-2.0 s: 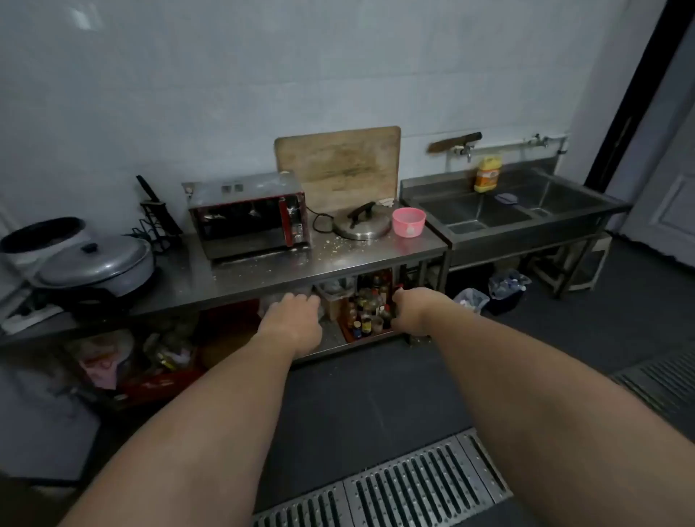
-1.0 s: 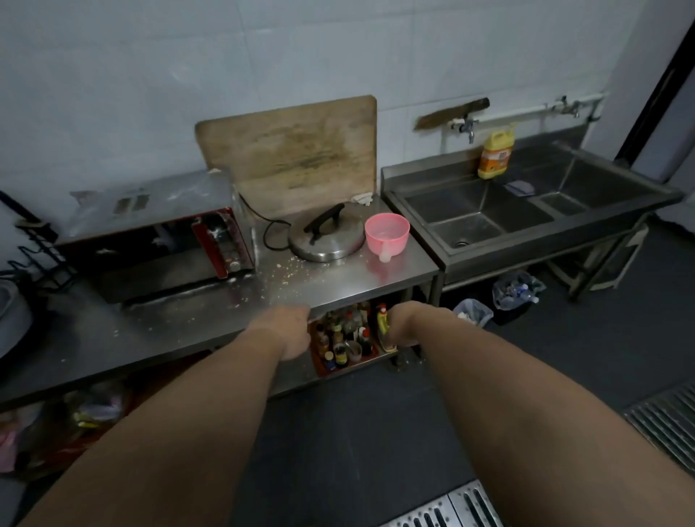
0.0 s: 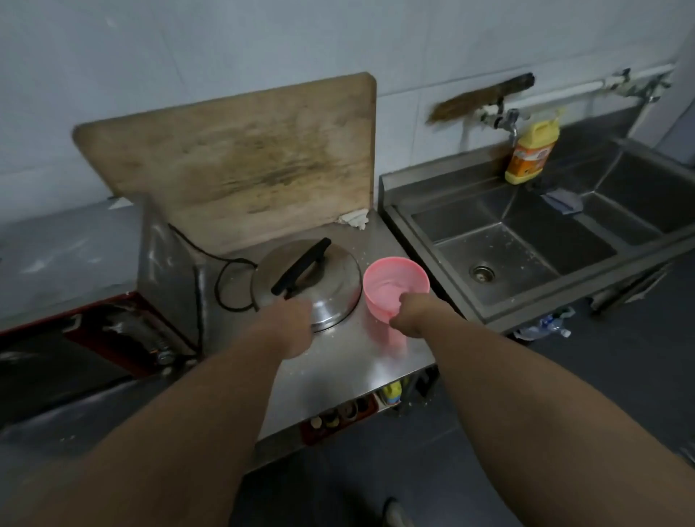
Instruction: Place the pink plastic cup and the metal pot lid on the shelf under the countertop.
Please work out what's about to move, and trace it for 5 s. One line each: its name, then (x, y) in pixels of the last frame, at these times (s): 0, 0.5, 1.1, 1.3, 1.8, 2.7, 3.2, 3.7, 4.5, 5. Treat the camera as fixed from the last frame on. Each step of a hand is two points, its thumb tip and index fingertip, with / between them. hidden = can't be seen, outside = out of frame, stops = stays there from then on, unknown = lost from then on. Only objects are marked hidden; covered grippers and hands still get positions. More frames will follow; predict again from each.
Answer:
pink plastic cup with handle: (394, 286) (396, 281) (384, 280) (331, 302) (106, 523) (246, 456) (264, 424) (259, 428) (265, 447) (265, 447)
left hand: (306, 323)/(305, 313) (318, 326)/(317, 316) (288, 330)/(286, 315) (228, 377)/(234, 354) outside outside outside/(188, 519) outside/(195, 512) (97, 478)/(103, 444) (230, 345)/(225, 325)
right hand: (391, 320)/(405, 297) (388, 308)/(397, 304) (380, 317)/(387, 317) (332, 350)/(341, 346) outside (248, 487)/(258, 482) (266, 444)/(270, 447) (260, 455)/(274, 438) (204, 450)/(221, 419) (342, 331)/(349, 314)

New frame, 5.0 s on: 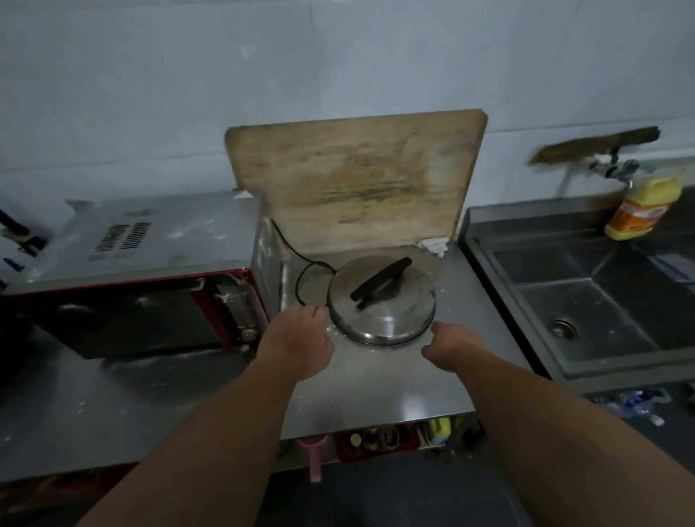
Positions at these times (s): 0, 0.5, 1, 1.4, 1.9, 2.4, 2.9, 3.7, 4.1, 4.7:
metal pot lid with black handle: (381, 298) (381, 298) (380, 302) (382, 305) (382, 302) (376, 298) (355, 372) outside outside outside
left hand: (326, 333)/(321, 315) (382, 278)/(379, 266) (379, 278)/(379, 268) (385, 276)/(391, 266) (386, 274)/(397, 258) (380, 281)/(391, 257) (359, 360)/(368, 320) outside outside outside
right hand: (423, 347)/(430, 333) (442, 335)/(456, 317) (415, 325)/(430, 310) (425, 320)/(440, 304) (438, 332)/(454, 317) (466, 348)/(479, 327) (498, 381)/(505, 350) outside/(150, 492) outside outside/(154, 509)

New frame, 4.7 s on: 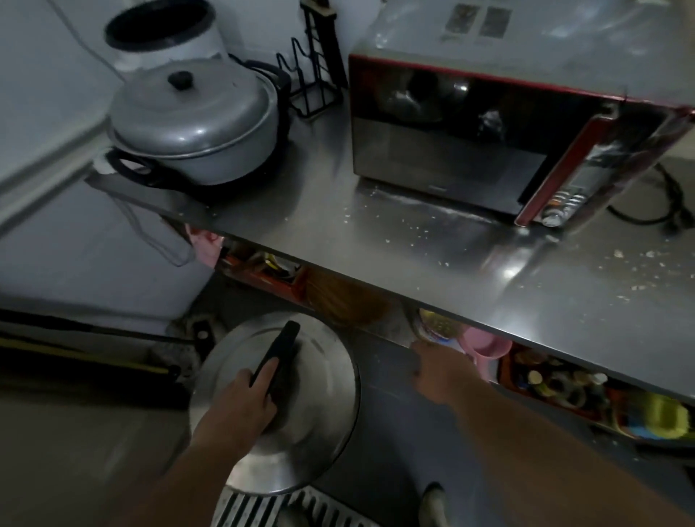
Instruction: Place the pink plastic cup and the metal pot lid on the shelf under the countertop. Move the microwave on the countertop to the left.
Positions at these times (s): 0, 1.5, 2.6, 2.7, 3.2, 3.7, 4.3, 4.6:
metal pot lid with black handle: (276, 400) (346, 290) (344, 304) (344, 304) (344, 304) (344, 304) hidden hidden
left hand: (271, 390)/(269, 354) (344, 282)/(350, 264) (285, 241)/(294, 215) (294, 206)/(305, 168) (434, 219)/(427, 177) (574, 236)/(565, 191) (563, 240)/(563, 223) (662, 273)/(649, 264)
right hand: (414, 370)/(412, 348) (382, 309)/(384, 293) (410, 289)/(422, 256) (447, 244)/(462, 207) outside outside outside outside

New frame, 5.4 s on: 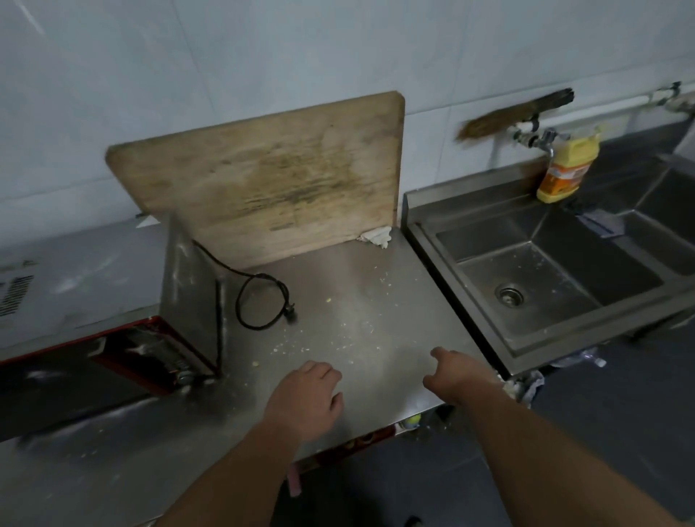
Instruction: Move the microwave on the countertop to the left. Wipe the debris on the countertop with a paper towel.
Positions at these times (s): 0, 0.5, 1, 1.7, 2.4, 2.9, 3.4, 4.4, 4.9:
crumpled white paper towel: (377, 236) (377, 236) (377, 236) (377, 236) (377, 236) (367, 237) (367, 270) (347, 285) (308, 351)
left hand: (339, 388)/(341, 367) (310, 355)/(310, 344) (305, 331)/(301, 320) (376, 308)/(365, 299) (329, 332)/(322, 337) (315, 331)/(307, 329) (313, 332)/(303, 335) (269, 393)/(248, 390) (253, 410)/(229, 409)
right hand: (426, 374)/(433, 348) (414, 347)/(426, 322) (395, 319)/(404, 296) (425, 280)/(424, 267) (383, 241)/(381, 232) (372, 240)/(372, 230) (376, 267)/(374, 266) (353, 290)/(355, 283) (318, 352)/(315, 346)

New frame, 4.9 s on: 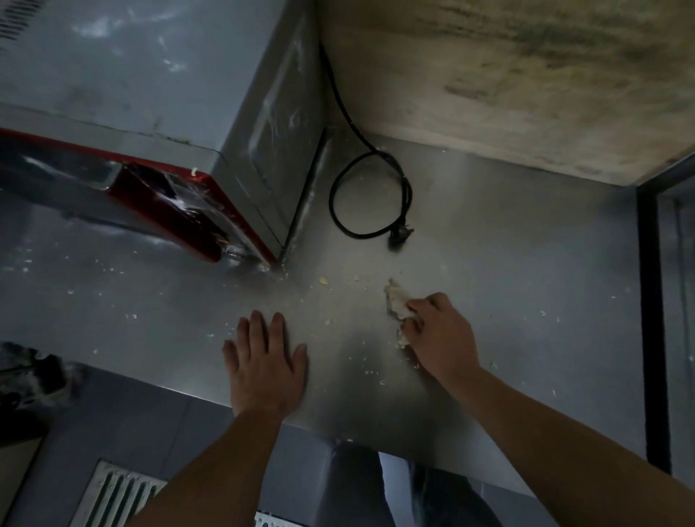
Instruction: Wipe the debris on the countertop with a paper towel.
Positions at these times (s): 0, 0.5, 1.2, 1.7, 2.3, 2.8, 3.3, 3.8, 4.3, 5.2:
crumpled white paper towel: (399, 305) (486, 245) (538, 240) (474, 298) (609, 255) (491, 325) (545, 280) (409, 343) (586, 360) (605, 402)
right hand: (414, 320)/(412, 306) (486, 268)/(493, 254) (553, 257)/(553, 241) (491, 323)/(488, 305) (624, 263)/(626, 261) (494, 350)/(503, 336) (554, 295)/(557, 284) (426, 355)/(424, 336) (580, 390)/(592, 379) (601, 433)/(612, 424)

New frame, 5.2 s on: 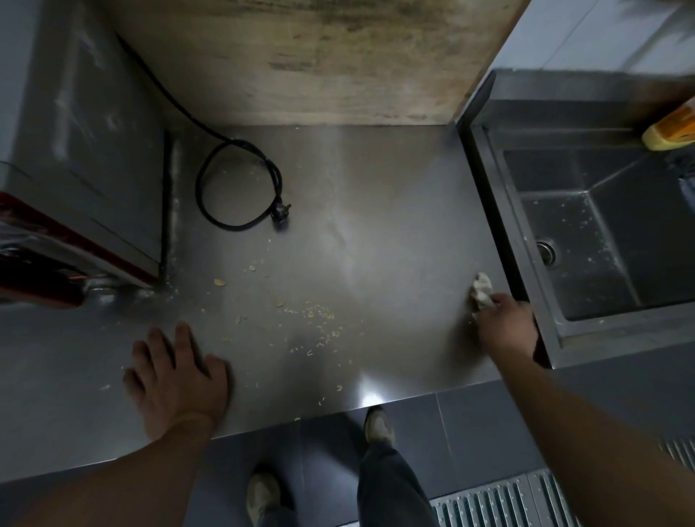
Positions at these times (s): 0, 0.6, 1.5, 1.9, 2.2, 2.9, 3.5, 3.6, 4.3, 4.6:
crumpled white paper towel: (482, 292) (435, 294) (351, 298) (332, 241) (236, 251) (211, 277) (175, 234) (180, 223) (214, 173) (191, 140)
black power cord with plug: (239, 184) (239, 184) (239, 184) (239, 184) (239, 184) (239, 184) (239, 184) (240, 183) (275, 144) (281, 148)
left hand: (209, 361)/(177, 332) (207, 362)/(175, 335) (206, 359)/(176, 329) (209, 359)/(179, 330) (213, 360)/(180, 332) (217, 363)/(184, 332) (220, 364)/(187, 332) (223, 366)/(188, 332) (224, 363)/(188, 327) (220, 340)/(208, 333)
right hand: (486, 316)/(492, 306) (439, 307)/(443, 298) (355, 303)/(359, 292) (338, 251)/(341, 244) (244, 263)/(246, 251) (207, 292)/(226, 274) (176, 239)/(184, 244) (187, 226)/(189, 229) (226, 166)/(228, 164) (209, 141)/(206, 127)

